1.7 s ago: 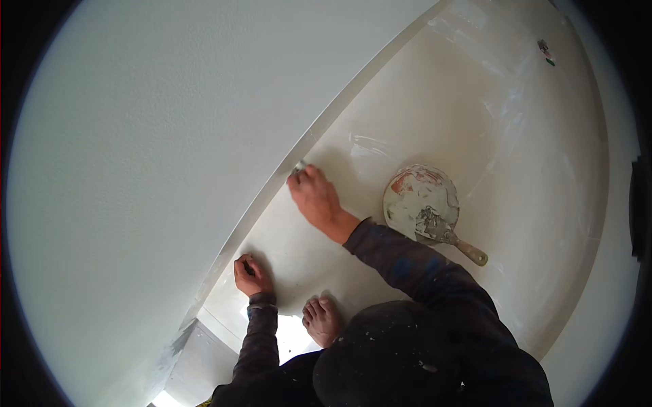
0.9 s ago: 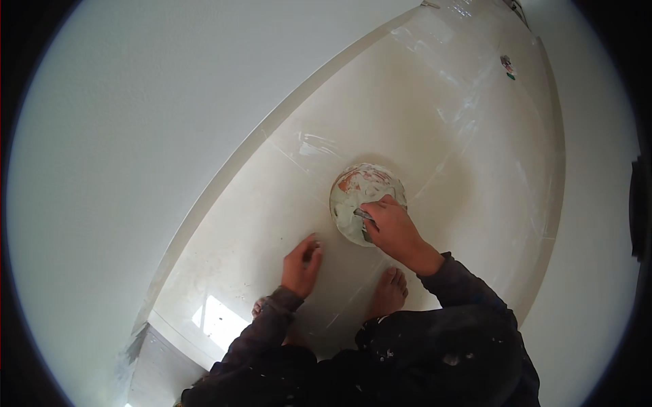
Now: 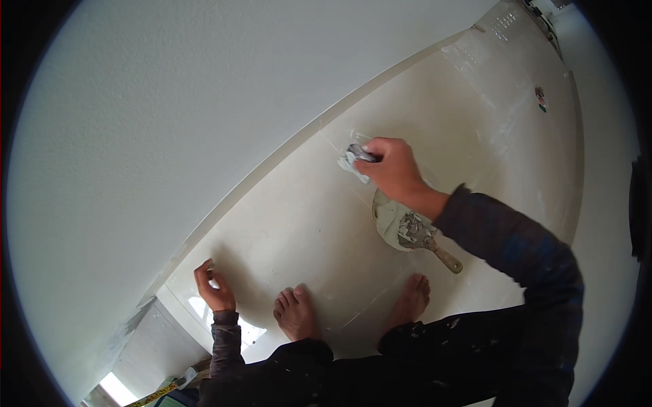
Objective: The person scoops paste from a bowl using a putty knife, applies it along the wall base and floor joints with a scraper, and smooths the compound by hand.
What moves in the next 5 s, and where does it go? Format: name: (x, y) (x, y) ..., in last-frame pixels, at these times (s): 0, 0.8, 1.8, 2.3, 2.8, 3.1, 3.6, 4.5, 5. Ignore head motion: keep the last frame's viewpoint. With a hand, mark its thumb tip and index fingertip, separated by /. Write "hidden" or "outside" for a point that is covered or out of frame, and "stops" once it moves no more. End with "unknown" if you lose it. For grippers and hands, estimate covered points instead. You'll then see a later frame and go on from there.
small paste-covered scraper: (357, 161) (279, 171) (261, 182) (267, 178) (253, 218) (331, 130) (227, 221) (400, 206) (274, 225)
left hand: (213, 275)/(210, 261) (208, 298)/(198, 286) (209, 299)/(198, 286) (207, 297)/(198, 287) (210, 299)/(200, 288) (209, 298)/(199, 287) (207, 298)/(196, 285) (206, 297)/(195, 285) (208, 302)/(199, 293)
right hand: (360, 165)/(367, 160) (280, 184)/(279, 178) (260, 198)/(259, 194) (267, 194)/(266, 190) (253, 224)/(260, 218) (334, 140)/(337, 130) (235, 231)/(232, 224) (405, 206)/(406, 193) (279, 227)/(279, 217)

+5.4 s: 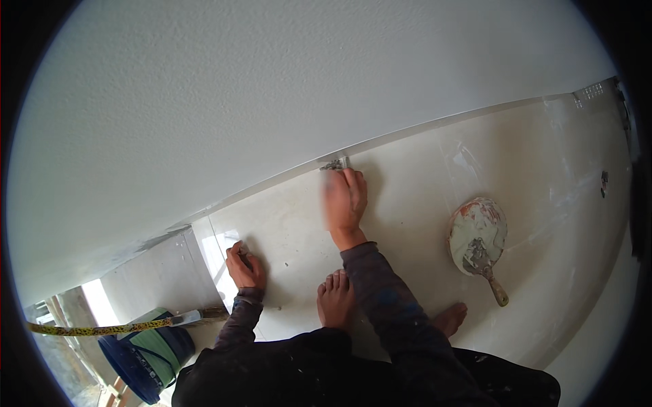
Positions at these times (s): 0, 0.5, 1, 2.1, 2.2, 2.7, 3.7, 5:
small paste-covered scraper: (335, 165) (361, 169) (290, 184) (329, 206) (335, 205) (323, 222) (348, 211) (366, 195)
left hand: (248, 256)/(240, 243) (248, 258)/(240, 245) (244, 254)/(236, 242) (244, 255)/(236, 243) (243, 252)/(236, 241) (315, 238)/(296, 211) (275, 206)/(256, 199) (342, 224)/(342, 201)
right hand: (327, 186)/(331, 176) (358, 178)/(365, 171) (300, 192)/(299, 187) (334, 203)/(333, 202) (346, 204)/(341, 202) (331, 225)/(331, 216) (359, 215)/(358, 208) (377, 205)/(372, 197)

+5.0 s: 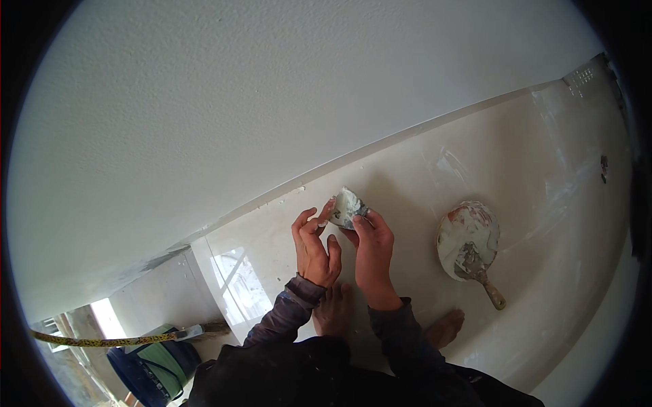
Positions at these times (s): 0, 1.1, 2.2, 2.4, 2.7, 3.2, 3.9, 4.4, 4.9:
small paste-covered scraper: (347, 209) (352, 209) (360, 224) (334, 233) (299, 204) (330, 214) (326, 219) (322, 221) (316, 219)
left hand: (325, 238)/(322, 217) (247, 237)/(236, 235) (306, 243)/(291, 227) (283, 252)/(268, 241) (280, 251)/(264, 241) (301, 240)/(290, 229) (293, 235)/(289, 229) (280, 236)/(280, 232) (307, 248)/(298, 236)
right hand: (358, 217)/(354, 210) (358, 221)/(363, 211) (368, 225)/(371, 216) (337, 237)/(347, 229) (304, 210)/(317, 206) (341, 216)/(340, 207) (336, 225)/(339, 214) (329, 230)/(334, 221) (324, 233)/(330, 226)

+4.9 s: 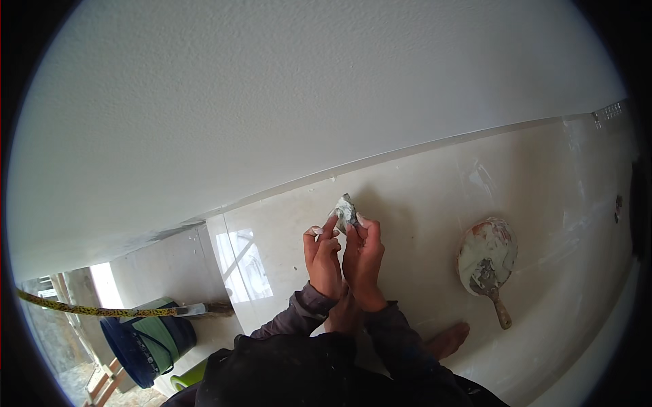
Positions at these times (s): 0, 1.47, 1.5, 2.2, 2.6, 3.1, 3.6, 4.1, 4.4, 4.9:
small paste-covered scraper: (344, 213) (416, 208) (416, 208) (430, 203) (423, 205) (444, 216) (438, 211) (431, 215) (442, 221) (451, 219)
left hand: (332, 241)/(324, 227) (358, 180)/(313, 179) (360, 178)/(314, 177) (327, 222)/(313, 206) (295, 204)/(277, 200) (378, 178)/(356, 173) (349, 220)/(340, 199) (345, 206)/(311, 191) (387, 185)/(364, 176) (380, 203)/(366, 186)
right hand: (350, 228)/(356, 222) (425, 218)/(431, 214) (426, 219)/(432, 214) (439, 214)/(445, 210) (432, 216)/(439, 212) (453, 229)/(459, 225) (449, 221)/(455, 216) (442, 225)/(449, 223) (453, 231)/(458, 228) (462, 229)/(466, 226)

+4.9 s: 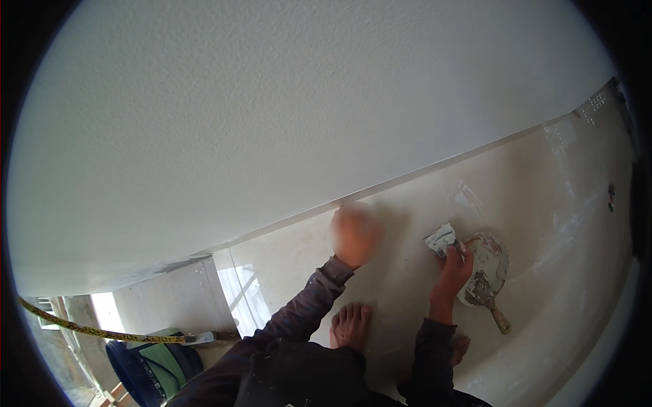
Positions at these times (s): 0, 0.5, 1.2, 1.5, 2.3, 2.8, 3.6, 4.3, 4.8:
small paste-covered scraper: (441, 239) (425, 240) (426, 240) (423, 242) (424, 240) (432, 238) (412, 235) (401, 237) (420, 236)
left hand: (374, 231)/(361, 216) (374, 235)/(362, 220) (366, 251)/(349, 226) (367, 229)/(341, 213) (350, 224)/(329, 214) (387, 229)/(378, 210) (392, 273)/(392, 248) (383, 262)/(382, 243) (350, 234)/(332, 222)
right hand: (452, 247)/(456, 244) (436, 247)/(442, 244) (437, 247)/(443, 243) (435, 249)/(441, 245) (435, 246)/(441, 243) (443, 246)/(448, 243) (419, 248)/(425, 244) (399, 253)/(408, 250) (419, 252)/(430, 247)

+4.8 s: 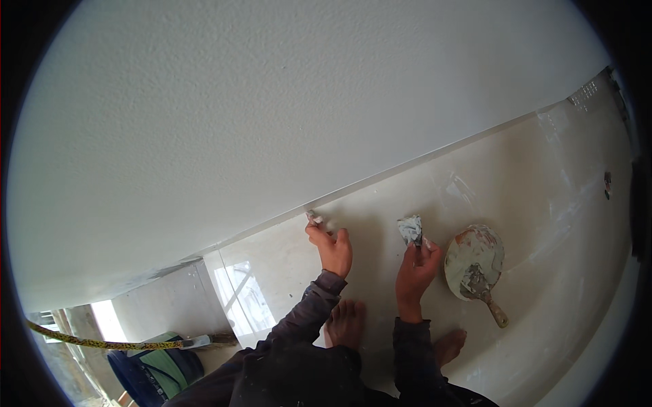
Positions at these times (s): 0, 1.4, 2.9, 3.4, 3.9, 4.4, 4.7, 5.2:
small paste-covered scraper: (411, 230) (431, 226) (458, 223) (514, 251) (504, 239) (522, 249) (528, 289) (536, 254)
left hand: (339, 230)/(320, 219) (338, 242)/(304, 220) (425, 205)/(417, 189) (479, 258)/(499, 224) (482, 255)/(483, 226) (480, 203)/(498, 187) (475, 144)/(485, 138) (410, 165)/(433, 149)
right hand: (411, 246)/(422, 241) (434, 241)/(446, 236) (467, 233)/(474, 225) (530, 247)/(528, 230) (521, 231)/(514, 216) (532, 253)/(528, 243) (537, 292)/(536, 282) (546, 259)/(544, 250)

